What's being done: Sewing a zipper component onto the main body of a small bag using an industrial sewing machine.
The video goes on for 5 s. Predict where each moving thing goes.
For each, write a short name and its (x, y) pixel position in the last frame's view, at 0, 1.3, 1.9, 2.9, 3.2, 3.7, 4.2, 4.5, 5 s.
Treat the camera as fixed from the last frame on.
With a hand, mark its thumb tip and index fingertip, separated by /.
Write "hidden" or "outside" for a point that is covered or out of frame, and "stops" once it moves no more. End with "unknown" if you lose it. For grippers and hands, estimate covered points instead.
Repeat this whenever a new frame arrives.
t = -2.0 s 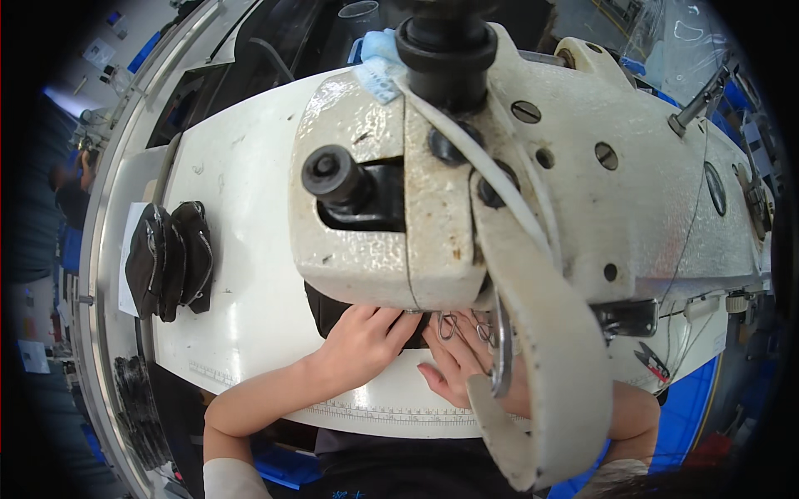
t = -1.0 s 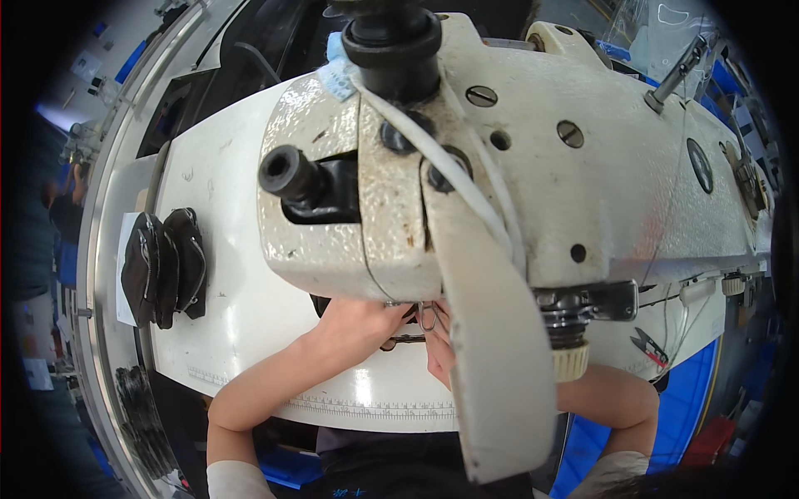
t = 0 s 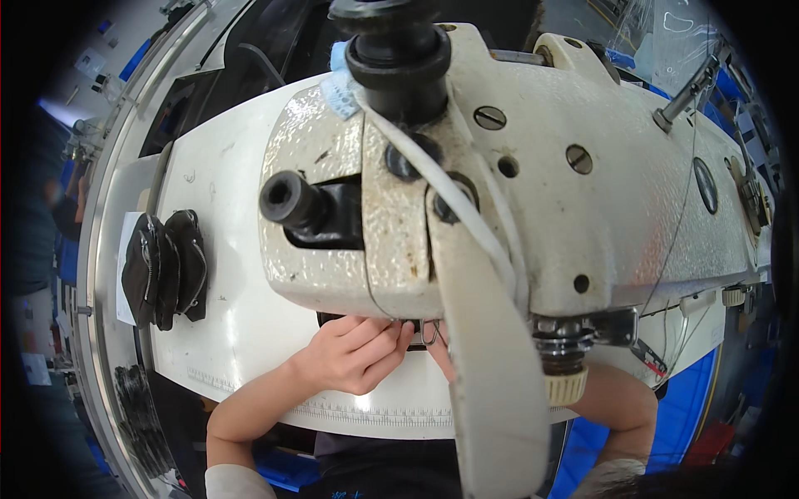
black fabric bag panel with zipper: (377, 323) (386, 331) (379, 323) (380, 328) (374, 326) (340, 306) (336, 304) (332, 296) (334, 303)
left hand: (384, 342)/(392, 337) (379, 339)/(393, 329) (376, 338)/(394, 327) (367, 325)/(384, 308) (375, 326)/(389, 305) (393, 322)/(399, 305) (415, 321)/(414, 301) (378, 336)/(383, 310) (374, 330)/(389, 304)
right hand: (438, 347)/(418, 327) (436, 355)/(421, 340) (450, 358)/(452, 350) (454, 335)/(455, 333) (453, 332)/(457, 330) (460, 330)/(458, 318) (451, 325)/(451, 313) (414, 370)/(405, 352) (429, 365)/(420, 343)

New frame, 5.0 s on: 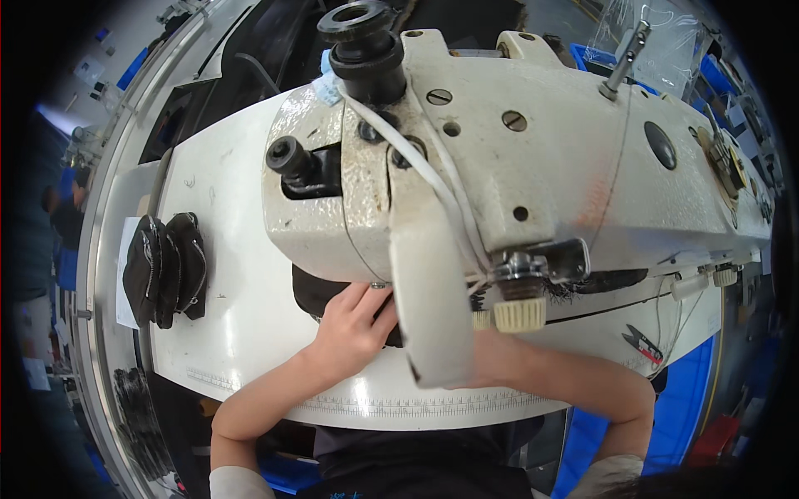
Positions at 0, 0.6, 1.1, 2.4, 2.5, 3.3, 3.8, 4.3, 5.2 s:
black fabric bag panel with zipper: (340, 294) (317, 313) (323, 317) (340, 296) (342, 294) (372, 319) (376, 318) (378, 322) (342, 311)
left hand: (378, 322)/(393, 296) (388, 336)/(410, 311) (391, 342)/(407, 317) (377, 318)/(387, 302) (381, 313)/(391, 300) (384, 331)/(397, 323) (386, 323)/(398, 320) (371, 338)/(397, 325) (392, 324)/(400, 308)
right hand: (432, 358)/(423, 335) (434, 362)/(430, 346) (436, 366)/(433, 352) (428, 319)/(416, 302) (430, 319)/(419, 299) (429, 350)/(423, 339) (453, 353)/(455, 349) (458, 357)/(465, 350) (459, 323)/(467, 319)

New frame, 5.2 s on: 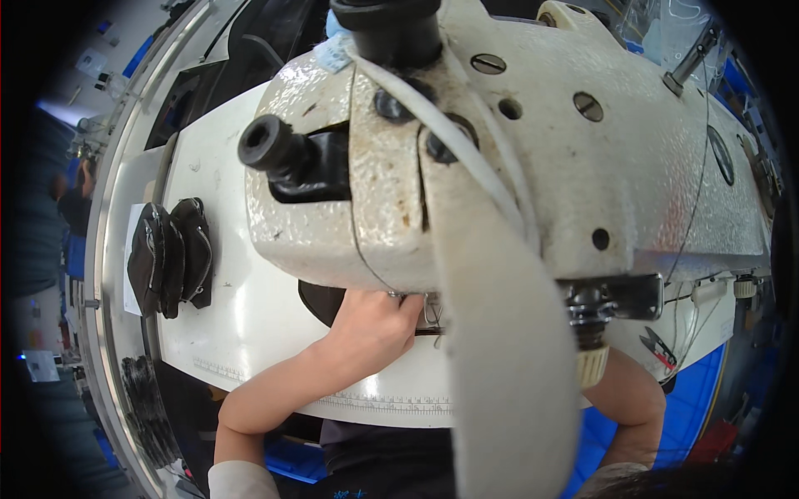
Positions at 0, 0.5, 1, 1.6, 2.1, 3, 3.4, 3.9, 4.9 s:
black fabric bag panel with zipper: (345, 304) (348, 303) (352, 305) (329, 293) (318, 307) (369, 303) (386, 304) (390, 308) (320, 304)
left hand: (396, 317)/(404, 300) (409, 311)/(418, 287) (411, 324)/(416, 292) (386, 325)/(401, 298) (399, 338)/(422, 310) (381, 320)/(385, 299) (365, 286)/(367, 264) (361, 291)/(385, 275) (399, 323)/(405, 312)
right hand: (465, 316)/(473, 311) (468, 317)/(470, 305) (462, 320)/(455, 304) (429, 345)/(420, 325) (439, 371)/(435, 353) (445, 331)/(431, 308) (436, 310)/(413, 293) (433, 302)/(419, 291) (450, 347)/(454, 345)

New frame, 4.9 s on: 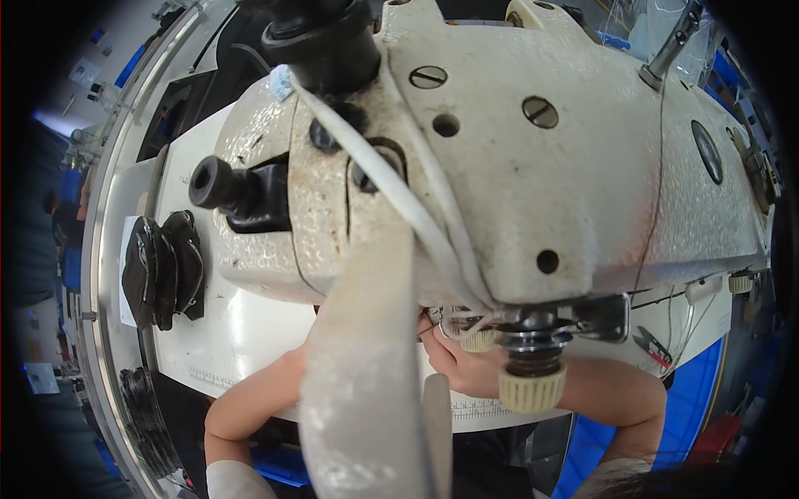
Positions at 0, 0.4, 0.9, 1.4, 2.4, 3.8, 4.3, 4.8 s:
black fabric bag panel with zipper: (317, 309) hidden hidden hidden (312, 309) (293, 327) (316, 313) (309, 301)
left hand: (396, 328)/(402, 318) (389, 316)/(391, 302) (384, 291)/(378, 281) (387, 294)/(379, 281) (410, 295)/(404, 285) (387, 337)/(396, 317) (403, 315)/(402, 303) (369, 351)/(389, 317)
right hand: (448, 353)/(452, 351) (445, 346)/(451, 341) (448, 327)/(457, 328) (449, 328)/(444, 323) (456, 322)/(458, 320) (440, 350)/(448, 354) (452, 350)/(455, 349) (448, 336)/(451, 326)

